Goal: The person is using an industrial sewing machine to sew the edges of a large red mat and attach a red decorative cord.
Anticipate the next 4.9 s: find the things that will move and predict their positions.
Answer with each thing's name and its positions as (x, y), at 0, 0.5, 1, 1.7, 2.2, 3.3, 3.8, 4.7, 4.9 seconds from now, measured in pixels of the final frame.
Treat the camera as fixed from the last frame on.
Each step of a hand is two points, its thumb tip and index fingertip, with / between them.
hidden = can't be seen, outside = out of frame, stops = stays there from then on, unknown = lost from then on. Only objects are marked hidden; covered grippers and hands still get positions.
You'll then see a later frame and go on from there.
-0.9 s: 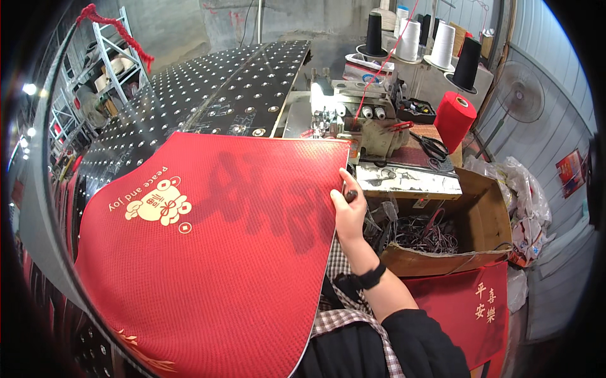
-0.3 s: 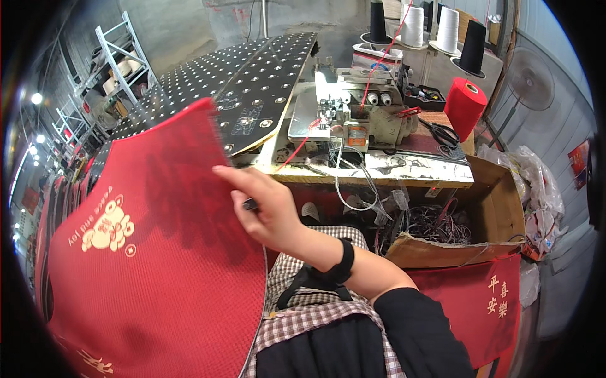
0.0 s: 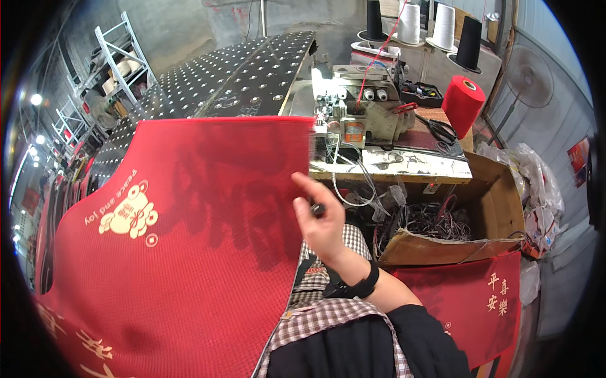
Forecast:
large red mat with gold characters: (175, 260) (216, 252) (203, 233) (214, 185) (210, 144) (239, 160) (246, 127) (265, 87) (268, 86)
small dark lighter: (317, 210) (334, 159) (334, 154) (329, 193) (332, 147) (338, 154) (339, 213) (341, 148) (354, 148)
right hand: (300, 197)/(299, 174) (317, 160)/(321, 145) (317, 156)/(322, 142) (309, 198)/(315, 173) (315, 148)/(322, 133) (319, 150)/(326, 141) (320, 208)/(324, 187) (325, 144)/(330, 142) (340, 150)/(347, 142)

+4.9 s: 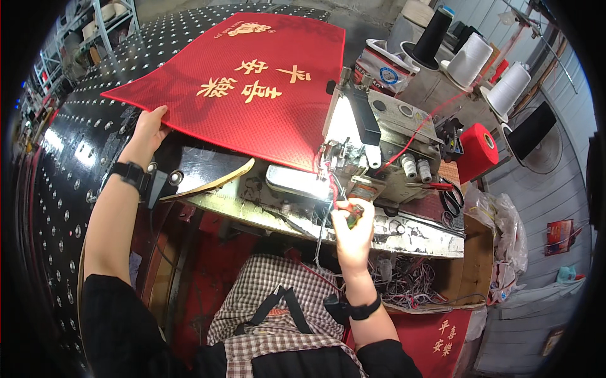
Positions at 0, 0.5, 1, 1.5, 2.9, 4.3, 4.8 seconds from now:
large red mat with gold characters: (256, 76) (243, 66) (246, 69) (262, 78) (253, 71) (106, 176) (109, 185)
small dark lighter: (355, 214) (373, 237) (304, 203) (286, 185) (282, 231) (264, 261) (183, 269)
red cord: hidden hidden hidden hidden hidden (172, 295) (185, 304)
left hand: (165, 106)/(167, 101) (140, 87)/(137, 85) (268, 157)/(282, 156) (278, 158)/(290, 153) (206, 123)/(217, 109) (185, 299)/(191, 295) (187, 314)/(190, 310)
right hand: (336, 210)/(349, 202) (365, 243)/(369, 219) (319, 182)/(293, 200) (299, 168)/(280, 183) (277, 240)/(276, 213) (264, 263)/(255, 261) (177, 269)/(191, 272)

